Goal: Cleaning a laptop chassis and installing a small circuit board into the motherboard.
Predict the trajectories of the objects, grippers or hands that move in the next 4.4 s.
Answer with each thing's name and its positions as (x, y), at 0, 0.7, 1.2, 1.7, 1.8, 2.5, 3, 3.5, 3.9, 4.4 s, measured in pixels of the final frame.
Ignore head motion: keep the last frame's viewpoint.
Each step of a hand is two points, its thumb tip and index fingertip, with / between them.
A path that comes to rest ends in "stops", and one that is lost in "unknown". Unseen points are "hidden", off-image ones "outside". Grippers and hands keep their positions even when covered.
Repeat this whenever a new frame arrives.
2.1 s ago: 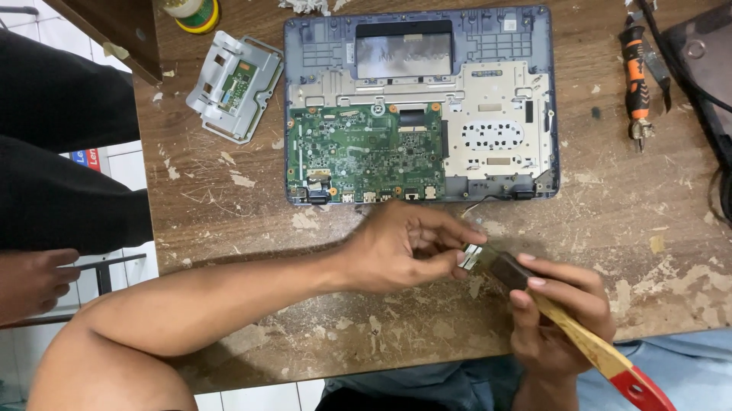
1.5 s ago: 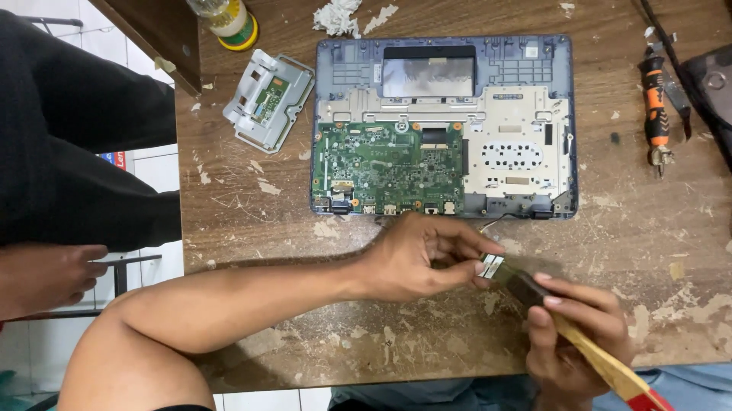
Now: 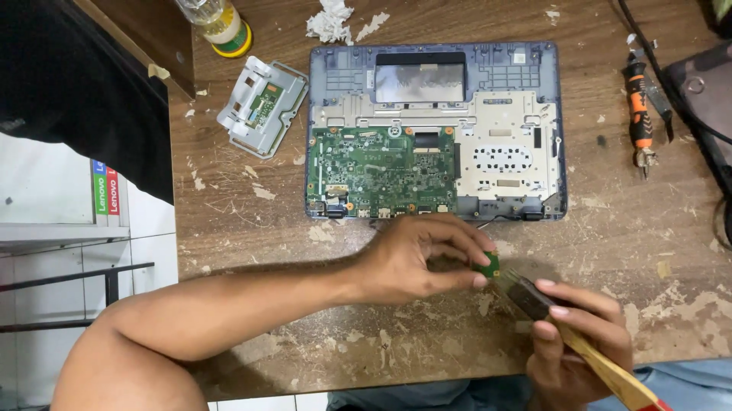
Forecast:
wooden paintbrush with red tip: (588, 352) (573, 336) (586, 332) (597, 335) (591, 342) (575, 348) (581, 337) (571, 339) (584, 339) (572, 347)
left hand: (478, 284)/(484, 265) (472, 281)/(484, 256) (475, 277)/(488, 254) (470, 279)/(488, 251) (471, 276)/(489, 249) (473, 285)/(491, 262) (471, 272)/(488, 256) (476, 274)/(492, 256) (471, 262)/(466, 278) (474, 271)/(458, 287)
right hand: (545, 320)/(563, 314) (526, 304)/(541, 296) (538, 292)/(555, 291) (544, 291)/(564, 288) (542, 302)/(562, 297) (518, 321)/(546, 306) (529, 298)/(554, 291) (515, 302)/(543, 294) (538, 305)/(561, 297) (525, 317)/(541, 304)

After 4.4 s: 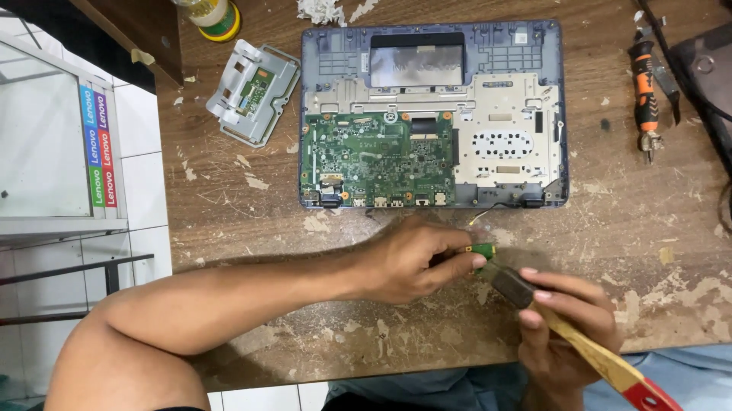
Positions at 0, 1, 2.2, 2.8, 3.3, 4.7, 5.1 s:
wooden paintbrush with red tip: (575, 339) (585, 347) (592, 329) (584, 348) (587, 306) (471, 265) (485, 255)
left hand: (476, 263)/(459, 279) (475, 264)/(459, 280) (475, 270)/(453, 283) (475, 268)/(449, 281) (472, 265)/(450, 271) (425, 276)/(410, 287) (447, 278)/(441, 281)
right hand: (527, 309)/(544, 296) (536, 318)/(547, 304) (544, 284)/(553, 280) (533, 317)/(543, 306) (514, 294)/(549, 264) unknown

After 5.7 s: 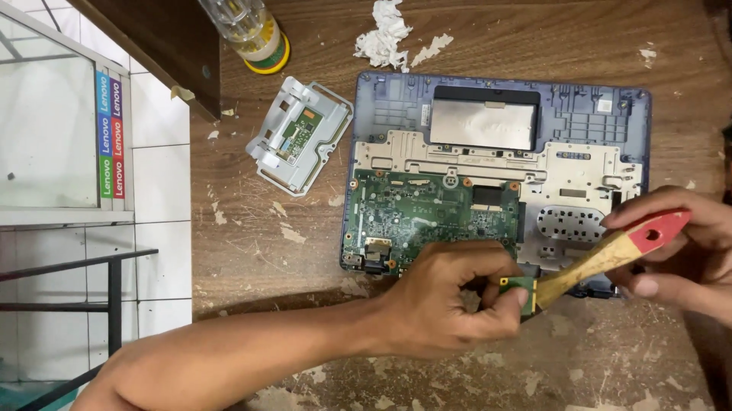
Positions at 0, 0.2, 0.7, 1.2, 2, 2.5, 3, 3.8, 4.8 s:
wooden paintbrush with red tip: (592, 265) (604, 272) (658, 306) (669, 323) (678, 325) (681, 340) (686, 323) (705, 354) (717, 324)
small green circuit board: (519, 293) (522, 300) (520, 267) (524, 280) (526, 282) (528, 282) (527, 285) (525, 278) (532, 275)
left hand: (514, 297)/(510, 306) (517, 302)/(505, 310) (519, 275)/(492, 292) (521, 281)/(492, 296) (520, 284)/(491, 301) (520, 287)/(492, 304) (522, 290)/(490, 306) (521, 283)/(497, 291) (519, 280)/(516, 266)
right hand: (628, 286)/(608, 227) (575, 313)/(555, 282) (625, 315)/(620, 293) (643, 327)/(669, 304) (630, 300)/(629, 293) (616, 312)/(626, 295) (642, 298)/(635, 293) (658, 332)/(676, 314) (674, 306)/(680, 322)

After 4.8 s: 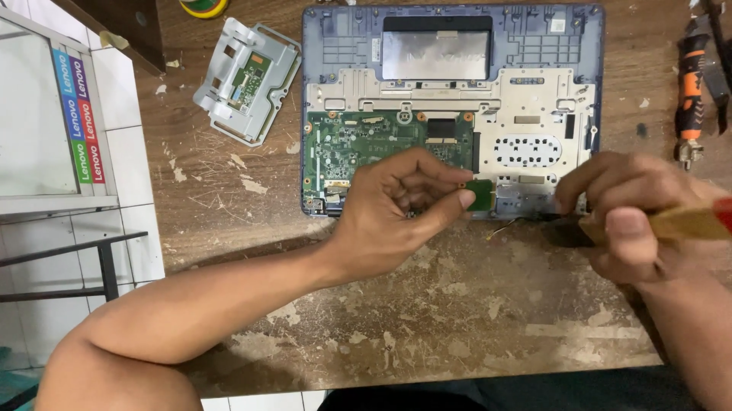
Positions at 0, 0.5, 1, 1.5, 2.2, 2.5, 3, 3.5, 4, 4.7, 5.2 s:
wooden paintbrush with red tip: (652, 225) (558, 180) (554, 175) (538, 182) (543, 163) (530, 165) (532, 166) (531, 166) (528, 165) (528, 163) (530, 158)
small green circuit board: (478, 195) (491, 202) (491, 216) (488, 225) (489, 195) (487, 202) stops
left hand: (466, 202)/(464, 189) (471, 209)/(469, 198) (473, 216)/(471, 201) (477, 223)/(482, 210) (474, 229)/(491, 176) (465, 225)/(485, 179) (456, 219)/(485, 188) (456, 218)/(486, 189) (454, 216)/(490, 190) (453, 218)/(488, 188) (454, 220)/(480, 189)
right hand: (613, 212)/(620, 228) (502, 229)/(486, 190) (509, 232)/(492, 201) (496, 250)/(491, 216) (501, 207)/(496, 189) (497, 209)/(492, 194) (497, 209)/(493, 200) (495, 210)/(491, 201) (493, 209)/(488, 201) (493, 202)/(485, 198) (495, 203)/(489, 197)

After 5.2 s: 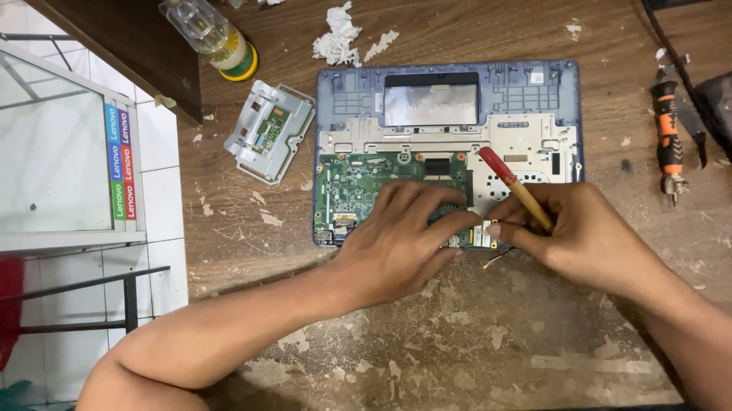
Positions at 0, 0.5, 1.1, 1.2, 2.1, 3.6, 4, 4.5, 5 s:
wooden paintbrush with red tip: (520, 192) (517, 193) (515, 200) (513, 202) (583, 125) (606, 122) (604, 124) (598, 126) (595, 118)
left hand: (453, 250)/(474, 220) (452, 251)/(469, 217) (452, 250)/(471, 220) (451, 248)/(474, 222) (441, 235)/(489, 233) (461, 254)/(488, 229) (460, 254)/(486, 229) (457, 254)/(484, 229) (464, 255)/(491, 231)
right hand: (491, 234)/(486, 228) (485, 236)/(487, 223) (496, 247)/(492, 223) (492, 250)/(491, 223) (576, 137)/(594, 115) (590, 136)/(628, 81) (589, 135)/(621, 87) (592, 131)/(618, 85) (589, 129)/(607, 101)

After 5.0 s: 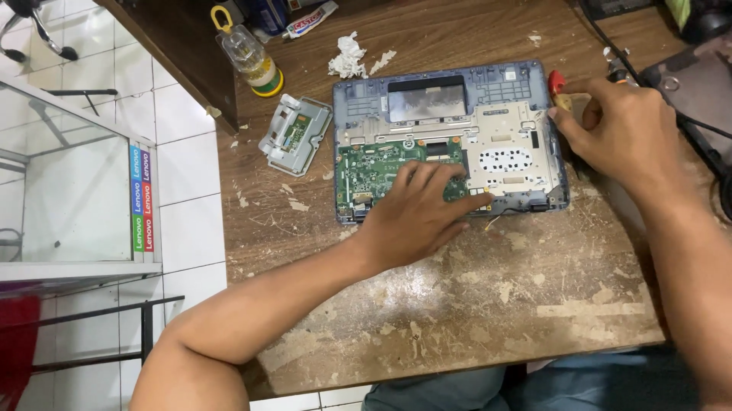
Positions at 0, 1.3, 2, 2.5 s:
wooden paintbrush with red tip: (563, 105) (564, 92) (579, 93) (526, 165)
left hand: (467, 225)/(487, 197) (463, 226)/(469, 209) (468, 224)/(463, 212) (469, 226)/(462, 214)
right hand: (559, 114)/(570, 91) (540, 129)/(547, 120) (564, 136)/(572, 116) (499, 185)/(498, 180)

